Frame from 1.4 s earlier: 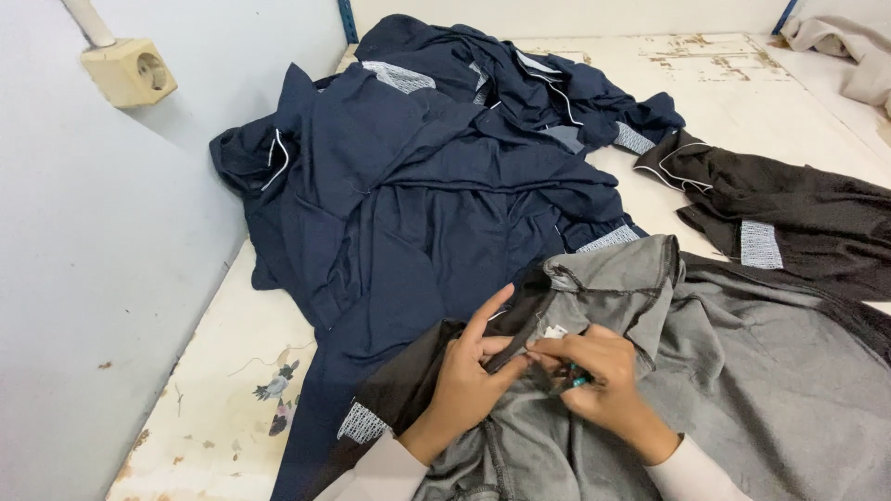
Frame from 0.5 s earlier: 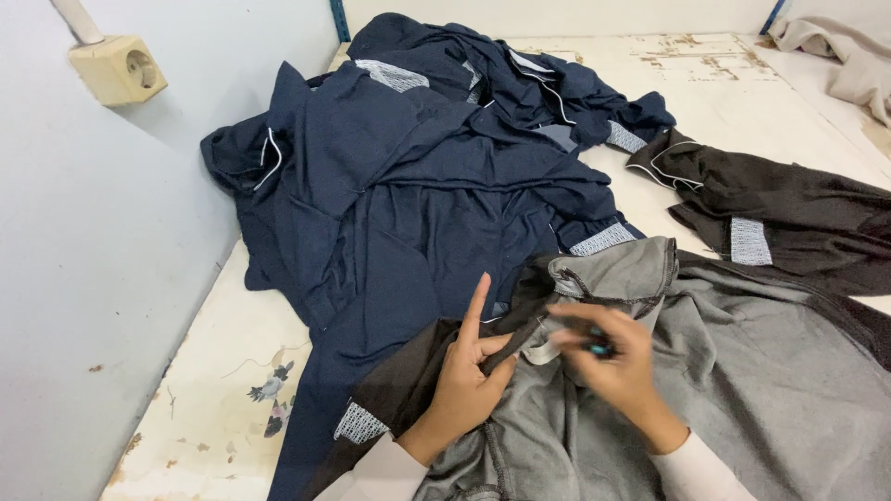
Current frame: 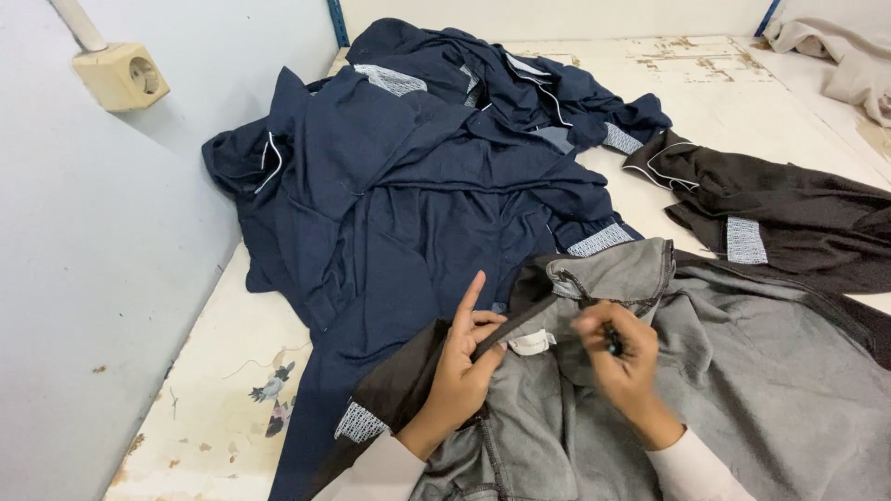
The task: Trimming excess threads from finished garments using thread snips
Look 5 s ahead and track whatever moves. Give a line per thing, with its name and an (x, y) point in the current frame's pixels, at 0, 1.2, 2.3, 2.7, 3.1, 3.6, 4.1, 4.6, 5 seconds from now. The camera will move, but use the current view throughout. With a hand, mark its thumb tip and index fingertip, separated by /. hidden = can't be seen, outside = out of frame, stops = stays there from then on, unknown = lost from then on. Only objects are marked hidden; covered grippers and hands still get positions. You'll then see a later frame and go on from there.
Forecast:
teal thread snips: (613, 340) (550, 360) (520, 344) (528, 337) (527, 337) (585, 314) (529, 336) stops
brown shirt with grey inside: (654, 379) (643, 381) (614, 372) (624, 374) stops
left hand: (505, 345)/(480, 276) (526, 361)/(482, 285) (481, 338)/(448, 270) (487, 342)/(457, 275) (488, 345)/(460, 278) (492, 351)/(464, 282) stops
right hand: (582, 324)/(573, 322) (548, 352)/(533, 345) (498, 348)/(512, 336) (502, 339)/(519, 335) (505, 336)/(519, 336) (571, 315)/(554, 302) (507, 335)/(517, 331) stops

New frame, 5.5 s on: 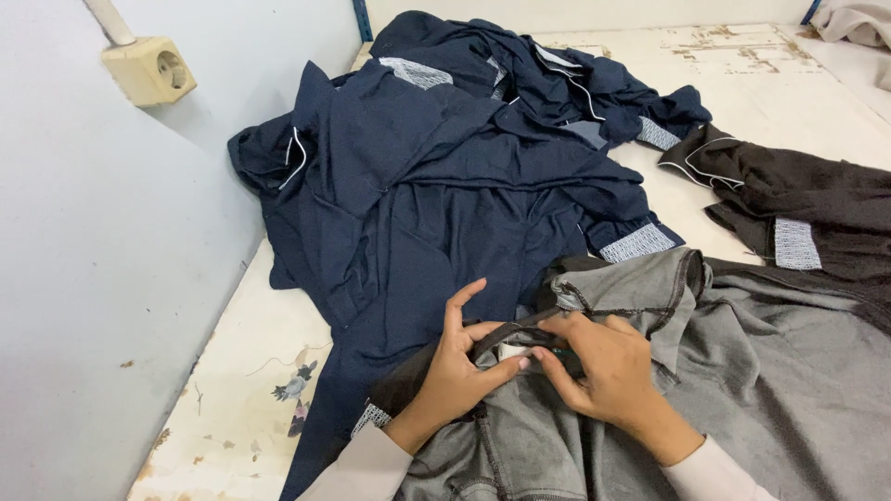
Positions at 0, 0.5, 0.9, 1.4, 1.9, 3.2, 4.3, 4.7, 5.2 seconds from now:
teal thread snips: (548, 341) (537, 346) (535, 343) (639, 327) (604, 320) (580, 377) (557, 378) (542, 349) (530, 357)
left hand: (526, 362)/(489, 282) (529, 367)/(494, 285) (530, 374)/(492, 283) (500, 372)/(482, 277) (510, 399)/(512, 326) (515, 382)/(507, 329) (512, 368)/(486, 325) (511, 363)/(484, 327) (508, 363)/(489, 322)
right hand: (538, 348)/(544, 325) (534, 352)/(543, 339) (536, 348)/(544, 337) (629, 334)/(605, 318) (603, 314)/(587, 299) (539, 364)/(537, 338) (525, 391)/(540, 356) (532, 352)/(542, 335) (530, 360)/(535, 345)

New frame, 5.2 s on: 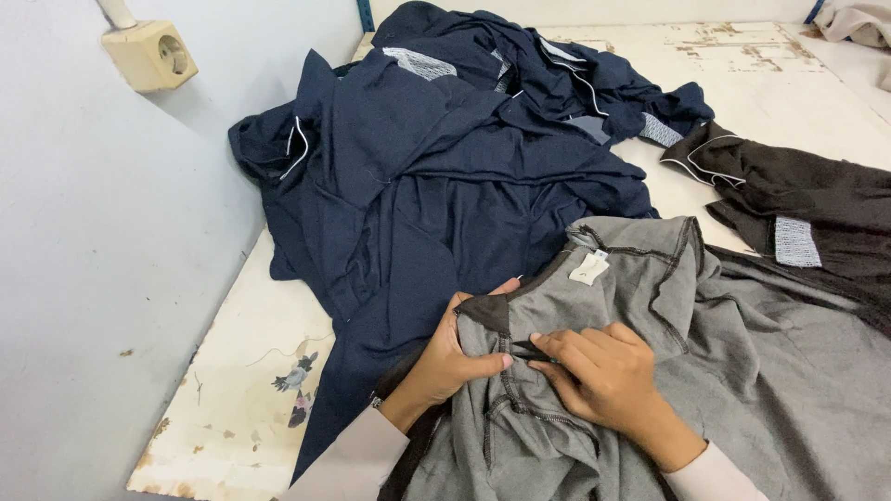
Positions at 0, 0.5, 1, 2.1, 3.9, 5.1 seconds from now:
teal thread snips: (533, 354) (535, 350) (563, 376) (643, 334) (747, 440) hidden
brown shirt with grey inside: (671, 373) (669, 373) (667, 370) (660, 387) (522, 313) (600, 353)
left hand: (511, 358)/(492, 317) (514, 364)/(496, 318) (523, 369)/(514, 357) (538, 378)/(511, 350) outside (515, 497)/(514, 387)
right hand: (533, 357)/(539, 341) (536, 350)/(541, 340) (555, 359)/(549, 332) (638, 318)/(626, 309) (707, 424)/(715, 429) outside

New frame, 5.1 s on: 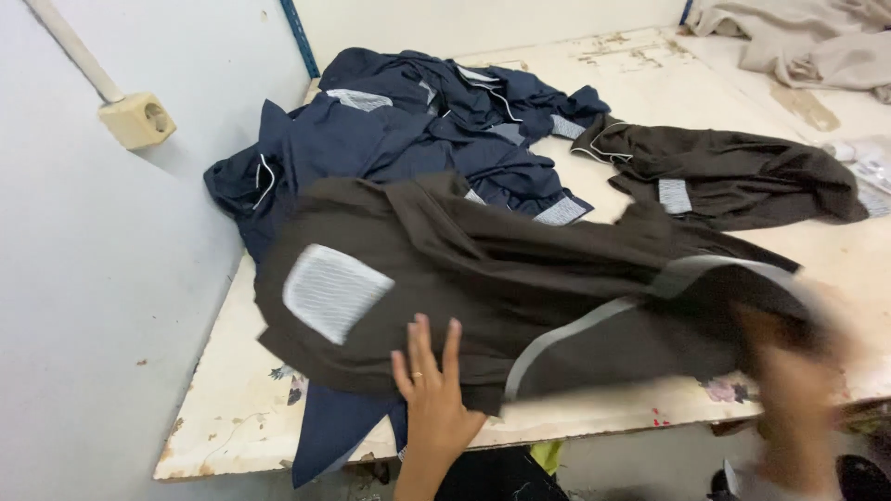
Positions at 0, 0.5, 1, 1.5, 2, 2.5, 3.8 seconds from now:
teal thread snips: hidden hidden hidden hidden (531, 272) (596, 271) (523, 359)
brown shirt with grey inside: (522, 292) (651, 401) outside hidden hidden hidden hidden
brown shirt with patterned cuffs: (724, 174) (724, 174) (724, 174) (699, 162) (479, 254) (501, 274) (554, 283)

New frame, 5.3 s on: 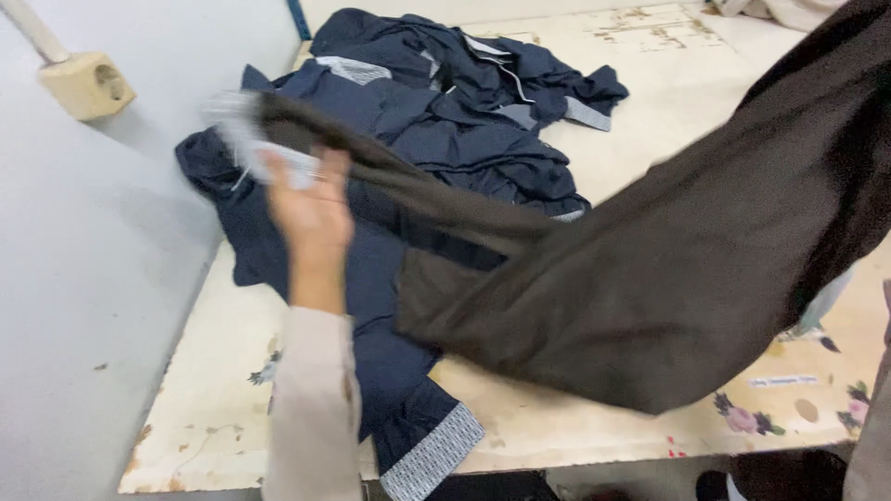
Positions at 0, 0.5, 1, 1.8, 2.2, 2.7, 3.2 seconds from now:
teal thread snips: hidden hidden (523, 251) (512, 284) (496, 274) (494, 277) (515, 265)
brown shirt with patterned cuffs: (654, 285) (590, 279) (594, 256) (579, 258) (582, 258) (586, 256) (590, 253)
left hand: (284, 159)/(297, 155) (429, 246)/(437, 197) (483, 296)/(472, 254) (475, 282)/(469, 278) (471, 278)/(463, 276) (473, 279)/(462, 279) (459, 266)/(456, 259)

